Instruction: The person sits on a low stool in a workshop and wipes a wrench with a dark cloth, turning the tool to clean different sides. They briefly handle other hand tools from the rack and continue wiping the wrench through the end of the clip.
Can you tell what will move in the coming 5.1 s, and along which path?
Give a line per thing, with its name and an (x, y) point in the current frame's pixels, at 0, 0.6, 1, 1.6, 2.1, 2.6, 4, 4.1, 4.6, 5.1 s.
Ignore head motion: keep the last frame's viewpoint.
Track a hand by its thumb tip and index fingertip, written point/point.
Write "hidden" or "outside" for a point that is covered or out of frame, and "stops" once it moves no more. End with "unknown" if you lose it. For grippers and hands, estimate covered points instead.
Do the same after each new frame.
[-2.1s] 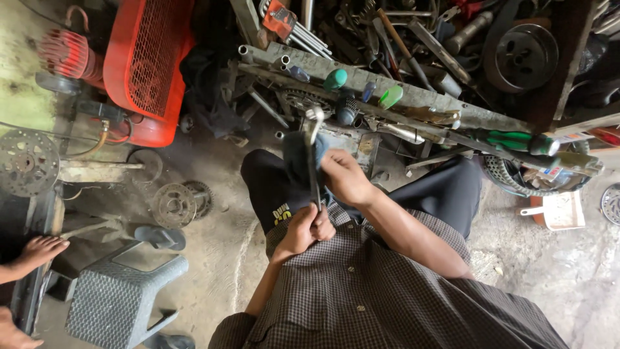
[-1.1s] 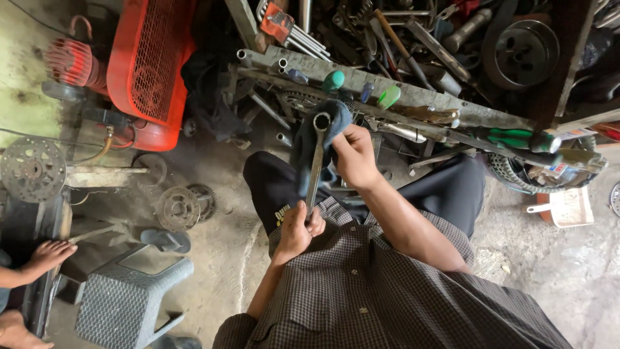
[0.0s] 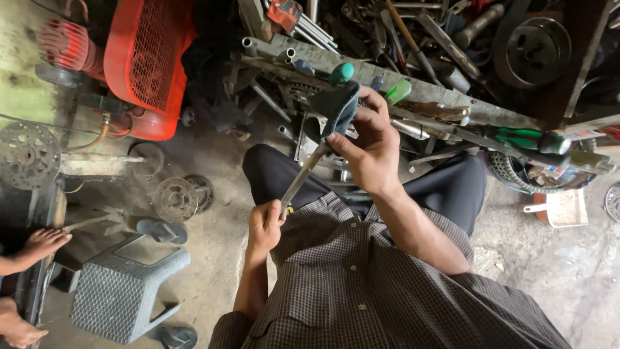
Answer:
silver ring wrench: (307, 170) (302, 178) (295, 178) (275, 186) (285, 177) (279, 178) (310, 186) (311, 187) (327, 184) (341, 187)
dark blue cloth: (334, 109) (315, 119) (317, 141) (317, 153) (296, 142) (321, 123) (389, 178) (390, 175) (415, 160) (393, 161)
left hand: (277, 201)/(281, 219) (273, 209)/(277, 235) (267, 207)/(269, 232) (241, 211)/(242, 230) (265, 198)/(273, 218) (257, 201)/(259, 221) (288, 198)/(282, 213) (290, 197)/(283, 211) (304, 192)/(297, 208) (318, 193)/(312, 202)
right hand: (329, 139)/(339, 111) (326, 146)/(333, 150) (330, 145)/(336, 103) (340, 154)/(321, 150) (314, 157)/(305, 163) (318, 160)/(299, 154) (388, 163)/(399, 156) (394, 176)/(401, 160) (410, 154)/(414, 146) (403, 163)/(394, 150)

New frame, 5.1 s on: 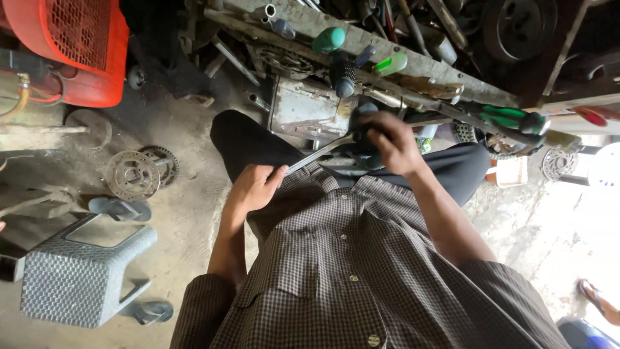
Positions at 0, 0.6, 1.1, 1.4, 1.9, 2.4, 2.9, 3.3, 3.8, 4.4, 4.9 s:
silver ring wrench: (310, 159) (310, 161) (312, 156) (313, 152) (305, 163) (327, 169) (325, 159) (294, 172) (265, 161) (273, 160) (275, 138)
dark blue cloth: (364, 131) (354, 138) (350, 132) (348, 135) (345, 163) (368, 136) (344, 136) (300, 150) (268, 137) (278, 140) (266, 148)
left hand: (285, 167)/(279, 176) (288, 167)/(277, 181) (296, 161)/(277, 174) (292, 161)/(274, 174) (290, 163)/(273, 176) (307, 177)/(305, 196) (307, 180)/(308, 198) (280, 195)/(293, 209) (261, 177)/(273, 184) (263, 178)/(272, 197) (269, 169)/(285, 194)
right hand: (375, 133)/(365, 118) (360, 150)/(360, 121) (352, 138)/(373, 121) (359, 126)/(370, 123) (349, 156)/(354, 149) (374, 121)/(375, 133) (359, 119)/(341, 122) (292, 140)/(292, 137) (273, 137)/(262, 129) (271, 127)/(262, 126) (264, 134)/(259, 136)

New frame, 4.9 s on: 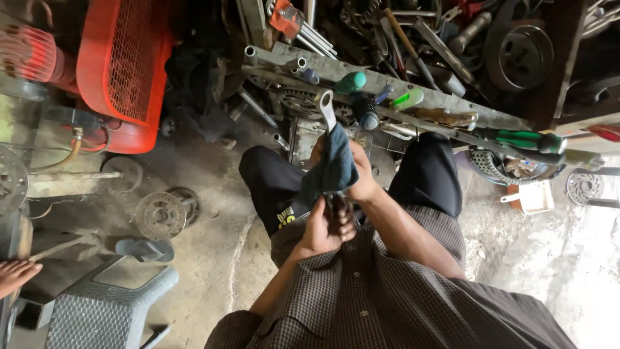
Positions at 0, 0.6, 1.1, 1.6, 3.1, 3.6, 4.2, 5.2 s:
silver ring wrench: (332, 160) (323, 168) (304, 168) (313, 145) (304, 168) (282, 157) (269, 161) (252, 153)
dark blue cloth: (331, 167) (339, 146) (305, 159) (317, 161) (331, 201) (324, 192) (329, 178) (299, 173)
left hand: (320, 192)/(337, 215) (312, 198)/(318, 215) (297, 199)/(312, 222) (312, 184)/(328, 209) (285, 162)/(291, 154) (307, 167)/(302, 152) (286, 163)/(282, 153) (572, 284)/(567, 259)
right hand: (331, 154)/(324, 156) (345, 117)/(334, 127) (306, 145)/(296, 149) (319, 145)/(309, 158) (329, 192)/(330, 193) (324, 186)/(330, 194) (333, 169)/(323, 172) (300, 160)/(299, 170)

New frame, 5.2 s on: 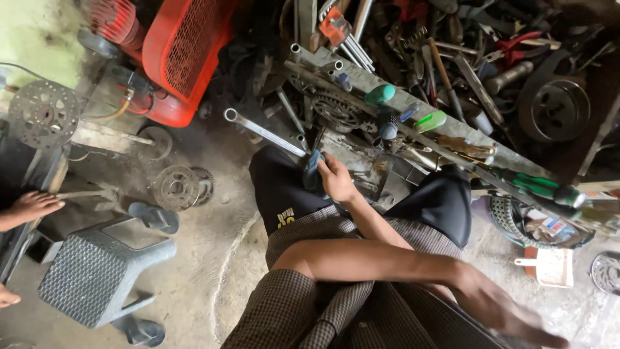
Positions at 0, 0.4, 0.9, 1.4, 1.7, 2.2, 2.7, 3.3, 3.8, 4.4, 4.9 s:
silver ring wrench: (275, 140) (279, 137) (279, 137) (279, 140) (280, 140) (283, 144) (292, 131) (282, 154) (261, 151) (272, 153) (252, 153)
dark blue cloth: (312, 170) (315, 169) (316, 171) (317, 173) (318, 174) (319, 177) (327, 170) (320, 177) (318, 174) (323, 178) (339, 161)
left hand: (547, 338)/(551, 319) outside/(561, 341) (505, 250)/(511, 253) (556, 340)/(556, 337) (529, 346)/(532, 345) (556, 340)/(537, 333) (283, 160)/(278, 152) (300, 164)/(298, 155) (276, 158)/(269, 149) (275, 152)/(275, 148) (262, 153)/(260, 149)
right hand: (316, 158)/(312, 167) (320, 157)/(317, 167) (320, 158)/(314, 165) (322, 159)/(318, 169) (322, 161)/(317, 168) (325, 163)/(319, 169) (335, 157)/(328, 165) (326, 160)/(316, 170) (318, 167)/(316, 157) (336, 165)/(341, 162) (351, 151)/(356, 152)

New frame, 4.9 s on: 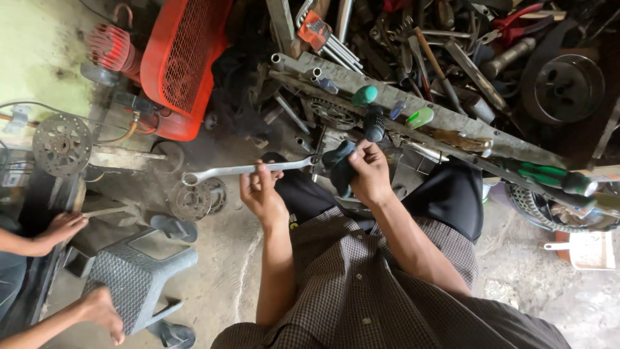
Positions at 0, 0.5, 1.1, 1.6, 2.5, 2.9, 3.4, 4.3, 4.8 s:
silver ring wrench: (252, 169) (265, 165) (271, 163) (267, 164) (307, 148) (310, 147) (307, 144) (303, 152) (304, 151)
dark blue cloth: (340, 166) (321, 166) (332, 168) (342, 160) (343, 191) (349, 184) (350, 184) (343, 170) (344, 176)
left hand: (262, 167)/(259, 163) (278, 164)/(278, 159) (284, 165)/(284, 161) (280, 166)/(279, 160) (321, 160)/(321, 150) (326, 160)/(326, 149) (327, 155)/(326, 142) (317, 157)/(321, 150) (317, 156)/(321, 149)
right hand: (351, 155)/(357, 154) (319, 176)/(322, 157) (343, 157)/(329, 161) (340, 154)/(342, 140) (359, 170)/(350, 166) (361, 166)/(359, 168) (344, 175)/(344, 166) (343, 168)/(342, 160) (345, 168)/(349, 159)

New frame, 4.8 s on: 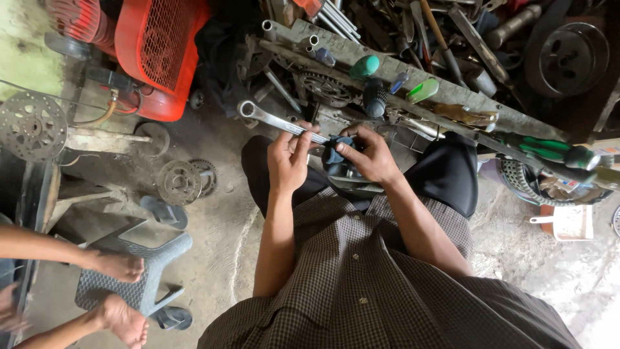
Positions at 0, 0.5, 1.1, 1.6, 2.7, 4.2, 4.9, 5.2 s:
silver ring wrench: (295, 130) (286, 129) (272, 132) (291, 128) (305, 126) (284, 129) (290, 138) (303, 140)
dark blue cloth: (337, 155) (338, 153) (355, 130) (344, 126) (343, 158) (338, 146) (337, 145) (346, 151)
left hand: (309, 134)/(313, 127) (290, 129)/(293, 121) (276, 131)/(279, 123) (302, 130)/(305, 121) (320, 130)/(320, 123) (305, 133)/(305, 122) (301, 139)/(302, 129) (320, 145)/(317, 129)
right hand: (338, 147)/(342, 138) (352, 140)/(353, 136) (362, 131)/(367, 135) (356, 143)/(360, 143) (351, 146)/(343, 135) (348, 139)/(340, 140) (348, 142)/(340, 132) (354, 130)/(342, 133)

